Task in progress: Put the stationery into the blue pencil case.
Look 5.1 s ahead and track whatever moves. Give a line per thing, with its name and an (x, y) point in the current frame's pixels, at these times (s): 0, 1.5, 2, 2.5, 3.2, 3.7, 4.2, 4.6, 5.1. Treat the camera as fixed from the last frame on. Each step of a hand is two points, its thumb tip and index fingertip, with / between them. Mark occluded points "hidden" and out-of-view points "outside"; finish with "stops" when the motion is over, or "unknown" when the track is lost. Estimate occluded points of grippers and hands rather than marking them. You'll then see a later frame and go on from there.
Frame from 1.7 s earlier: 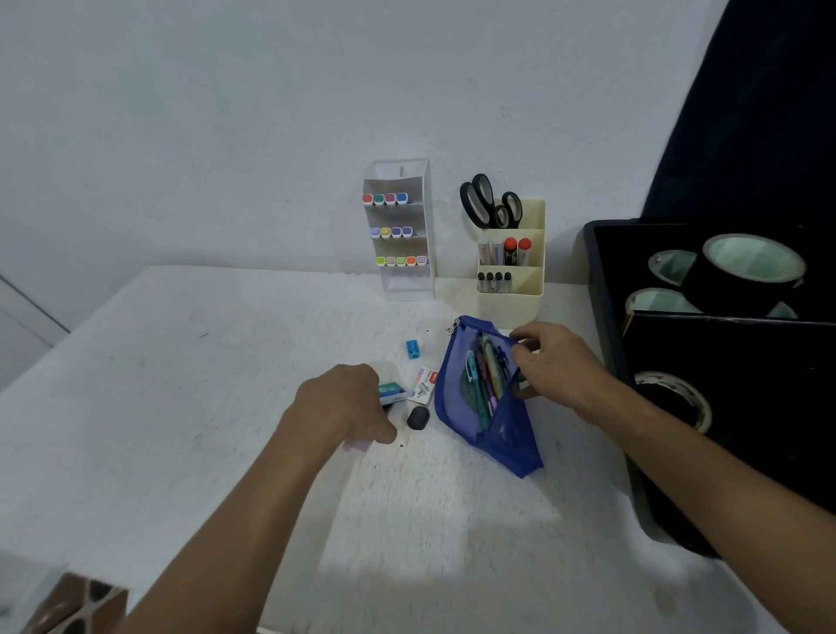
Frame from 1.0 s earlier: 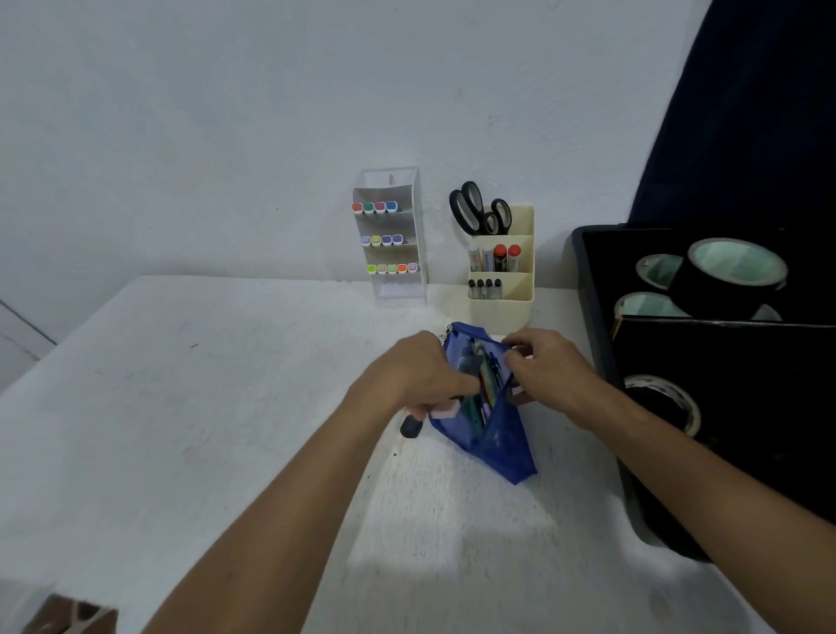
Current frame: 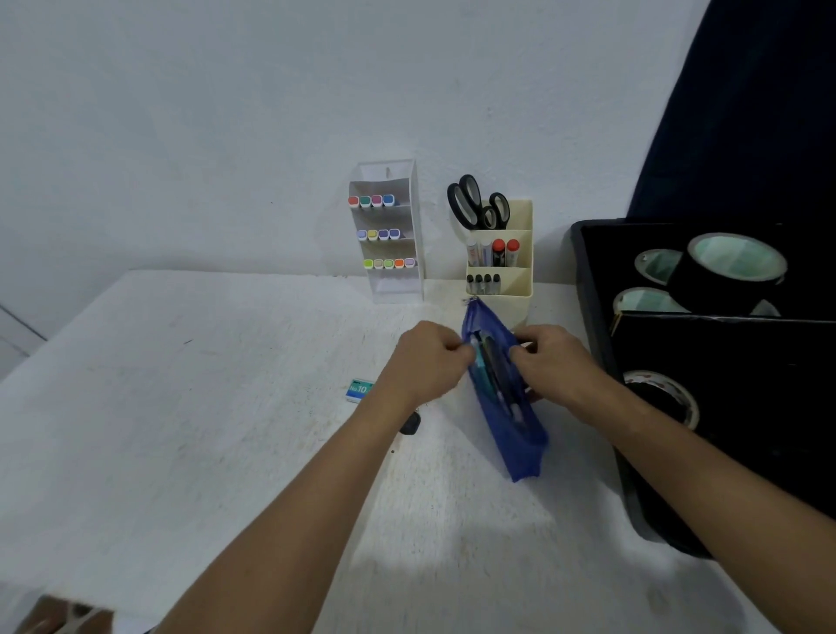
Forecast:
blue mesh pencil case: (504, 390) (468, 399) (463, 400) (463, 400) (464, 400) (469, 409) (464, 399) (487, 393) (498, 394)
small light blue sharpener: hidden hidden hidden (403, 356) (411, 320) (474, 413) hidden hidden hidden
left hand: (472, 343)/(455, 370) (460, 355)/(448, 363) (412, 324)/(418, 308) (409, 342)/(400, 325) (424, 324)/(416, 310) (463, 410)/(492, 394) (419, 380)/(397, 385) (466, 359)/(462, 373) (443, 348)/(450, 349)
right hand: (510, 343)/(500, 338) (496, 357)/(490, 338) (494, 357)/(491, 337) (498, 355)/(495, 336) (496, 356)/(494, 343) (496, 355)/(495, 341) (498, 355)/(496, 342) (491, 358)/(483, 353) (499, 353)/(490, 346)

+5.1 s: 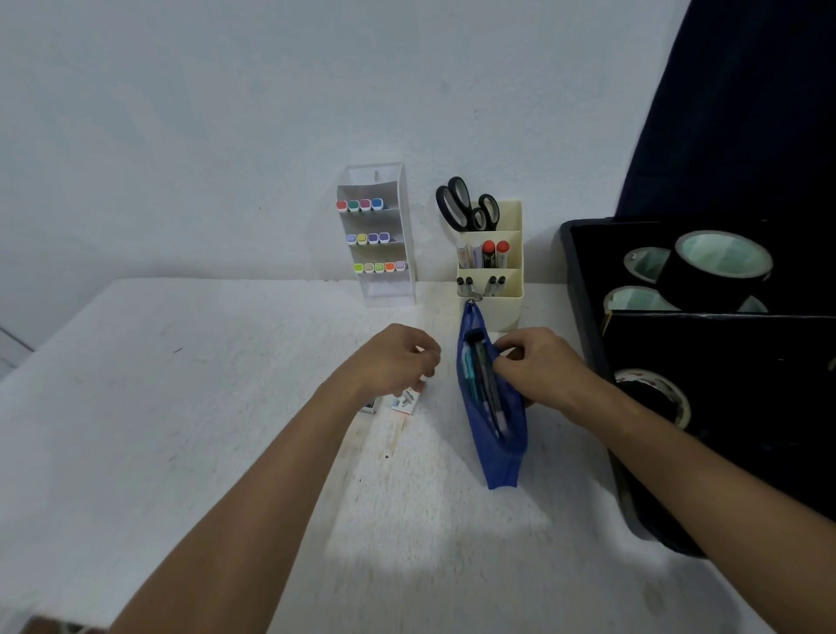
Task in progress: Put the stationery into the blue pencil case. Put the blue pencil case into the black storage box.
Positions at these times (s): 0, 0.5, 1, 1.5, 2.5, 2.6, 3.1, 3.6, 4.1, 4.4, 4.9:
blue mesh pencil case: (491, 396) (467, 404) (483, 454) (488, 435) (555, 304) (615, 294) (783, 445) (756, 452) (747, 463) (726, 458) (726, 458)
left hand: (435, 352)/(442, 352) (449, 294)/(440, 311) (482, 337)/(482, 337) (473, 362)/(480, 367) (487, 360)/(485, 329) (522, 322)/(534, 312) (720, 440)/(700, 431) (717, 476)/(706, 446) (719, 458)/(703, 442) (647, 333)/(647, 334) (377, 363)/(364, 348)
right hand: (491, 355)/(482, 349) (486, 355)/(472, 344) (501, 333)/(479, 312) (513, 318)/(503, 324) (660, 192)/(647, 195) (758, 167)/(735, 168) outside (773, 441)/(787, 428) (771, 442)/(747, 416) (694, 335)/(677, 322) (427, 383)/(428, 347)

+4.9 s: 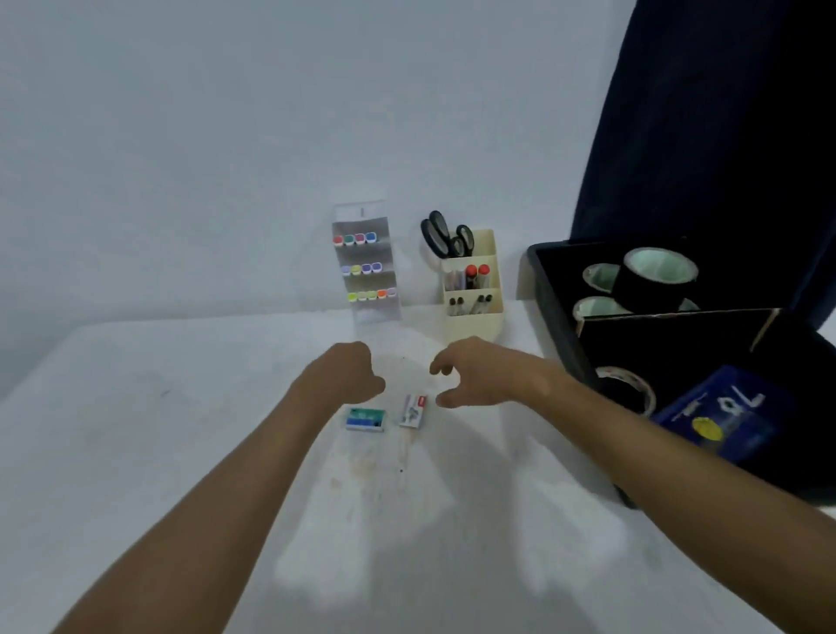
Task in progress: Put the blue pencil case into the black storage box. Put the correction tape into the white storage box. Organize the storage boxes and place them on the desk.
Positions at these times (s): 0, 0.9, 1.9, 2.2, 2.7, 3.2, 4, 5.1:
small green and blue box: (366, 420) (352, 413) (361, 313) (368, 315) (370, 313) (370, 314) (381, 308) (381, 308)
small white and red box: (413, 410) (412, 398) (383, 313) (383, 314) (384, 314) (386, 315) (398, 308) (398, 308)
white tiered marker holder: (366, 263) (366, 263) (366, 263) (366, 263) (366, 263) (366, 263) (365, 265) (383, 262)
cream desk organizer with scissors and pens: (472, 286) (472, 286) (472, 286) (472, 286) (472, 286) (472, 286) (468, 290) (442, 292)
left hand: (381, 383)/(364, 371) (368, 431)/(342, 384) (372, 312)/(360, 305) (371, 324)/(368, 320) (362, 314)/(365, 321) (368, 323)/(368, 318) (347, 266)/(352, 257) (551, 330)/(531, 301)
right hand: (433, 395)/(428, 363) (405, 420)/(413, 371) (385, 318)/(387, 304) (390, 317)/(384, 307) (389, 317)/(381, 313) (384, 318)/(380, 322) (498, 277)/(488, 280) (651, 308)/(650, 291)

